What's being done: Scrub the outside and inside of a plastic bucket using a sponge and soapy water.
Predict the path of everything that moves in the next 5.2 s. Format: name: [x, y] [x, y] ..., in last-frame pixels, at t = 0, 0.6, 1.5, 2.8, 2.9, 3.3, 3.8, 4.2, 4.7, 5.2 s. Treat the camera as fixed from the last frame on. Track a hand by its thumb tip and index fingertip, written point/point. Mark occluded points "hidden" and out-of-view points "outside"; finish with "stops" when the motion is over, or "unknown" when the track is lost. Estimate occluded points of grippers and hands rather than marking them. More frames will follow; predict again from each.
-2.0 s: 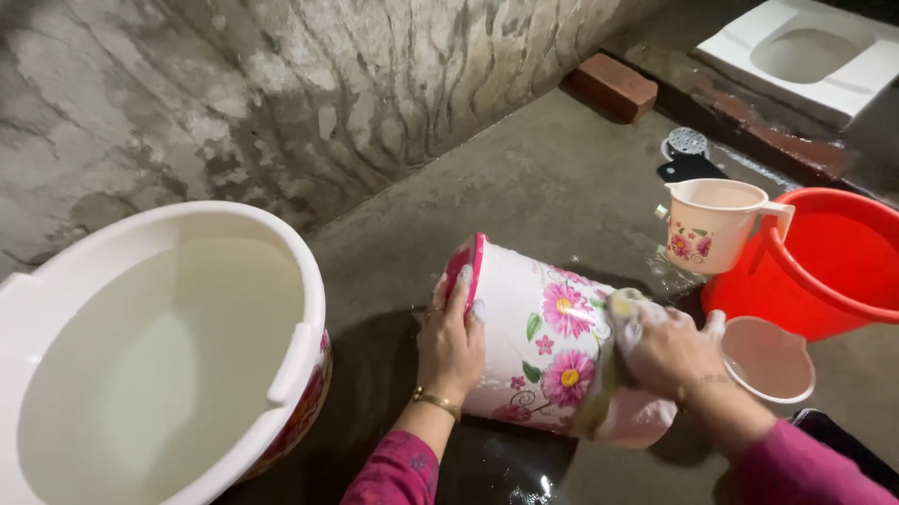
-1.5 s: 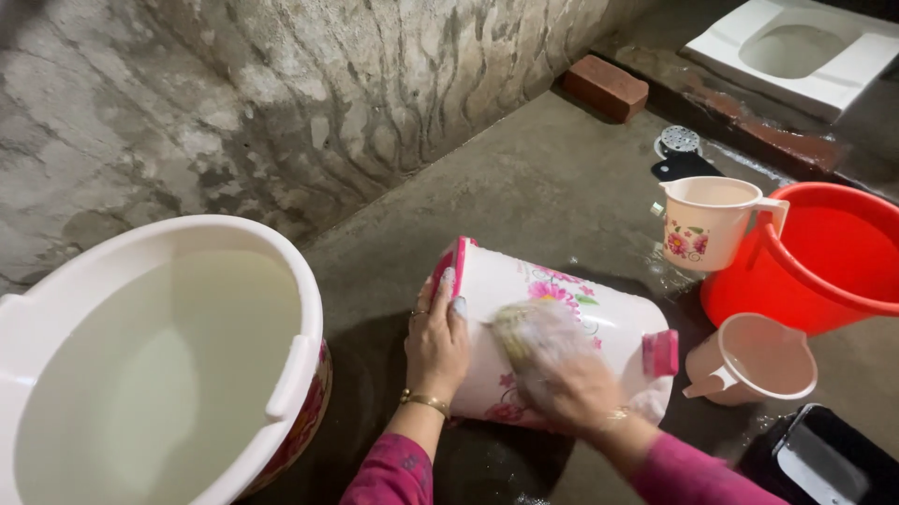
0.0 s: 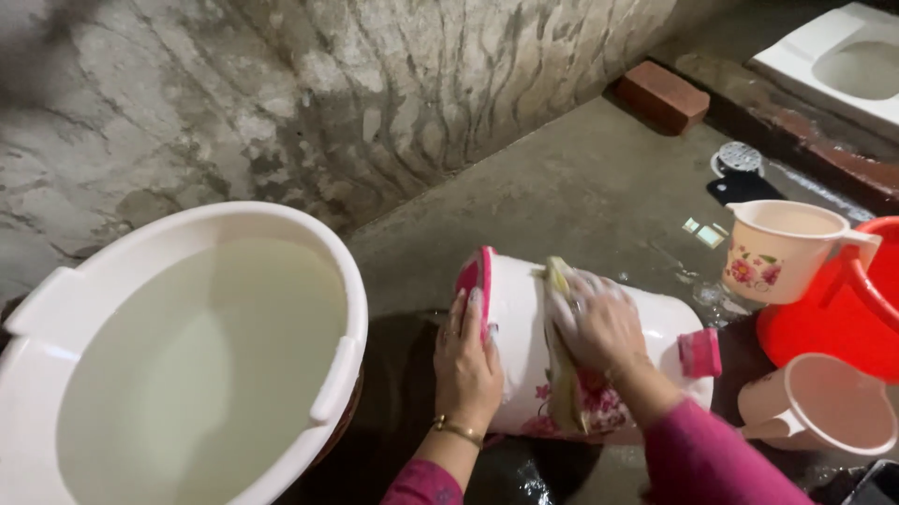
white plastic pedal bucket with pink flowers: [583, 358] [585, 358] [581, 363] [571, 364] [592, 375] [607, 367] [600, 364] [608, 368] [612, 367] [616, 371]
soapy yellowish scrubbing sponge cloth: [565, 330] [615, 345] [528, 317] [604, 311] [593, 350] [629, 394] [574, 314] [543, 282] [549, 276] [558, 274]
left hand: [491, 332]/[477, 291] [488, 330]/[476, 286] [482, 327]/[471, 286] [555, 287]/[534, 250] [546, 282]/[526, 251] [547, 335]/[508, 284] [518, 329]/[507, 288] [517, 321]/[511, 286] [522, 317]/[518, 286] [527, 322]/[522, 286]
right hand: [556, 298]/[566, 273] [604, 335]/[609, 303] [523, 309]/[533, 285] [615, 351]/[591, 326] [600, 394]/[578, 360] [643, 421]/[623, 384] [583, 362]/[576, 335] [562, 319]/[557, 304] [572, 315]/[564, 309] [579, 306]/[579, 304]

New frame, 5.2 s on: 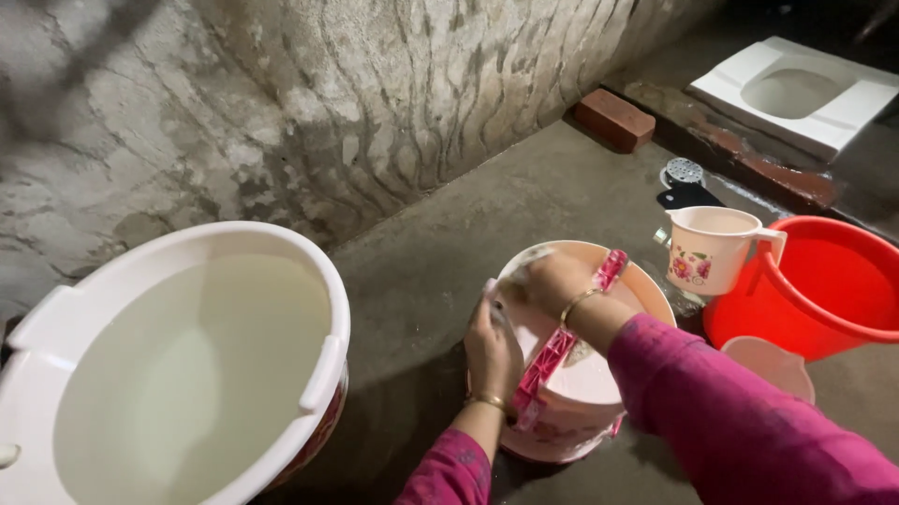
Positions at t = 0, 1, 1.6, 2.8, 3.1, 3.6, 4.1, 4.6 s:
white plastic pedal bucket with pink flowers: [572, 351] [534, 321] [543, 315] [549, 313] stops
soapy yellowish scrubbing sponge cloth: [523, 272] [593, 264] [580, 288] [563, 259] [575, 310] [574, 234] [552, 224] [604, 279]
left hand: [494, 313]/[489, 282] [545, 321]/[523, 278] [580, 352]/[542, 289] [610, 356]/[545, 280] [606, 354]/[544, 283] [612, 352]/[543, 281] [610, 349]/[545, 285] [601, 345]/[544, 279]
right hand: [542, 299]/[543, 298] [608, 279]/[598, 258] [573, 321]/[565, 313] [559, 280]/[559, 273] [573, 310]/[589, 303] [578, 245]/[583, 239] [559, 227]/[565, 220] [590, 297]/[595, 277]

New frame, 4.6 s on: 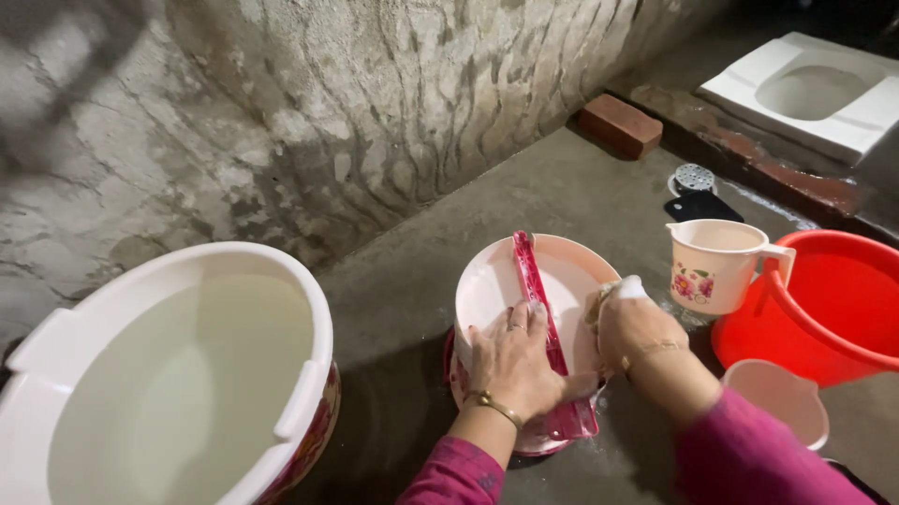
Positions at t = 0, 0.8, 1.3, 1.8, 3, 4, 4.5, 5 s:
white plastic pedal bucket with pink flowers: [534, 339] [539, 345] [540, 347] [543, 345] [534, 341] [534, 345] [556, 357] [536, 366]
soapy yellowish scrubbing sponge cloth: [601, 306] [598, 300] [601, 336] [561, 266] [607, 355] [599, 314] [617, 329] [604, 325]
left hand: [592, 381]/[534, 308] [603, 390]/[540, 311] [602, 391]/[542, 315] [603, 387]/[539, 309] [569, 380]/[561, 313] [594, 395]/[564, 308] [553, 425]/[574, 347] [597, 415]/[588, 392]
right hand: [586, 325]/[592, 303] [599, 312]/[604, 298] [609, 342]/[614, 329] [582, 275]/[572, 267] [593, 377]/[592, 345] [603, 322]/[602, 298] [630, 309]/[612, 288] [603, 314]/[586, 302]

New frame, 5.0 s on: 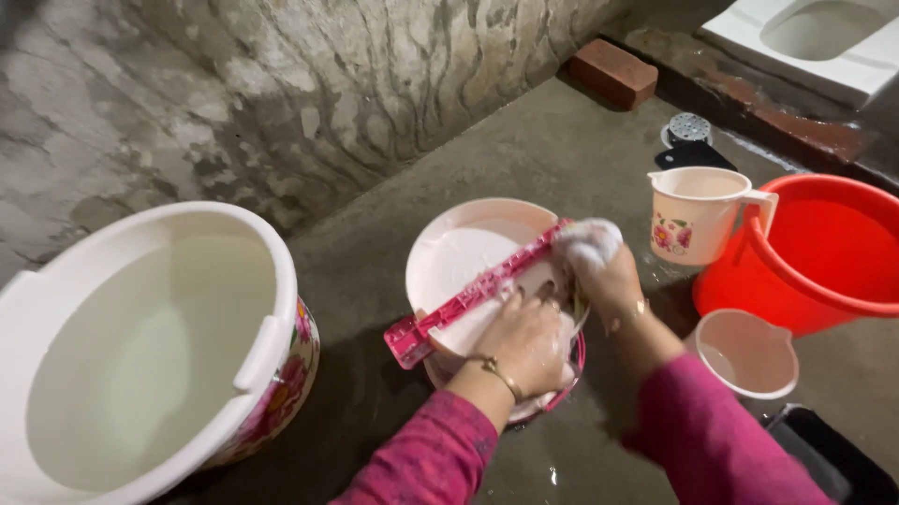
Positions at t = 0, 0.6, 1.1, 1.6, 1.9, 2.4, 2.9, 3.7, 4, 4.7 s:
white plastic pedal bucket with pink flowers: [499, 306] [499, 301] [496, 298] [490, 290] [491, 291] [492, 293] [489, 292] [534, 286] [531, 277] [521, 275]
soapy yellowish scrubbing sponge cloth: [573, 264] [577, 239] [580, 272] [580, 273] [557, 230] [564, 239] [572, 243] [628, 242] [610, 243] [604, 218]
left hand: [558, 352]/[553, 331] [569, 338]/[564, 326] [564, 327]/[561, 313] [564, 317]/[560, 307] [562, 323]/[558, 298] [563, 325]/[560, 309] [565, 333]/[563, 308] [576, 293]/[564, 241] [606, 339]/[590, 281] [599, 304]/[579, 213]
right hand: [572, 253]/[555, 242] [572, 257]/[563, 237] [584, 290]/[579, 259] [584, 300]/[585, 266] [564, 229]/[557, 214] [572, 229]/[565, 228] [594, 241]/[581, 230] [628, 229]/[644, 221] [608, 254]/[610, 216] [594, 229]/[605, 202]

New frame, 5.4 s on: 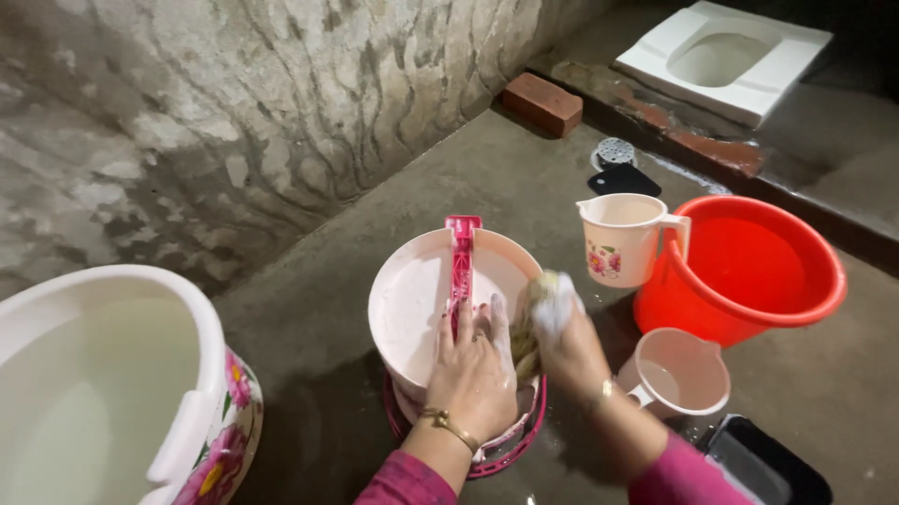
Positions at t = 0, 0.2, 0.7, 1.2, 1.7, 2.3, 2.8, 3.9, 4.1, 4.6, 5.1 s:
white plastic pedal bucket with pink flowers: [458, 342] [461, 345] [458, 345] [457, 342] [454, 344] [454, 347] [457, 347] [465, 345] [468, 345] [432, 357] [411, 371]
soapy yellowish scrubbing sponge cloth: [534, 311] [497, 265] [519, 258] [555, 299] [545, 283] [522, 314] [509, 273] [566, 262] [587, 284] [412, 371] [361, 373]
left hand: [516, 377]/[489, 299] [528, 379]/[488, 296] [497, 366]/[487, 294] [495, 354]/[490, 291] [499, 357]/[485, 292] [531, 372]/[479, 286] [522, 360]/[463, 281] [499, 345]/[500, 313] [523, 344]/[522, 353] [349, 326]/[349, 343] [318, 339]/[327, 349]
right hand: [539, 307]/[536, 292] [509, 251]/[505, 235] [531, 268]/[524, 268] [550, 339]/[552, 322] [557, 326]/[555, 317] [523, 331]/[519, 315] [512, 307]/[514, 301] [577, 259]/[572, 247] [606, 282]/[601, 257] [423, 390]/[422, 367] [378, 400]/[369, 365]

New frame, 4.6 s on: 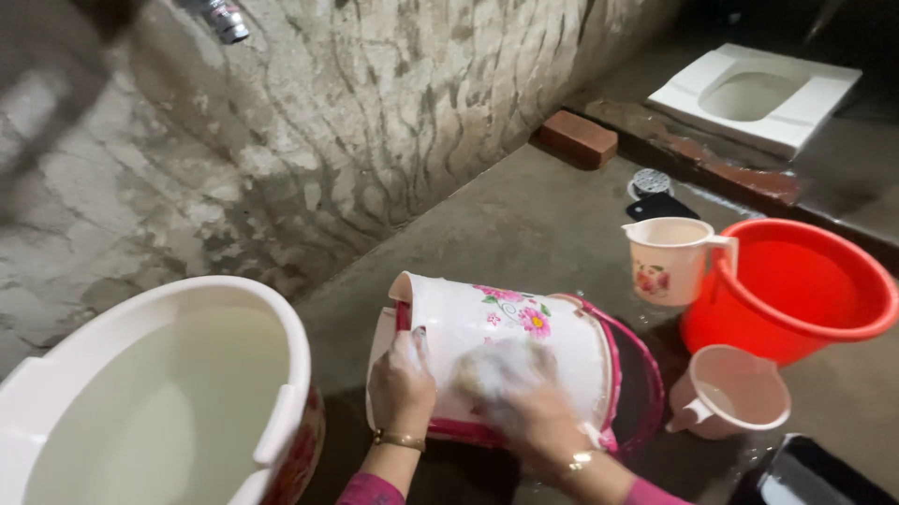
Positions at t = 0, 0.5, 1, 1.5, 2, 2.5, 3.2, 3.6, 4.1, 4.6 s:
white plastic pedal bucket with pink flowers: [499, 365] [477, 378] [522, 370] [533, 361] [531, 357] [534, 364] [524, 358] [523, 363] [524, 379] [479, 365]
soapy yellowish scrubbing sponge cloth: [482, 376] [429, 378] [438, 393] [476, 361] [512, 321] [511, 332] [547, 292] [559, 295] [554, 323] [513, 322]
left hand: [422, 332]/[419, 349] [390, 345]/[396, 355] [415, 372]/[427, 375] [440, 365]/[442, 371] [455, 374]/[451, 375] [452, 391]/[450, 381] [469, 372]/[451, 338] [470, 383]/[446, 344] [420, 358]/[417, 344] [396, 368]/[392, 355]
right hand: [493, 395]/[491, 373] [445, 405]/[438, 371] [448, 419]/[434, 391] [496, 378]/[484, 364] [531, 357]/[512, 328] [528, 363]/[520, 337] [529, 307]/[540, 302] [552, 305]/[569, 317] [560, 335]/[563, 312] [512, 339]/[510, 317]

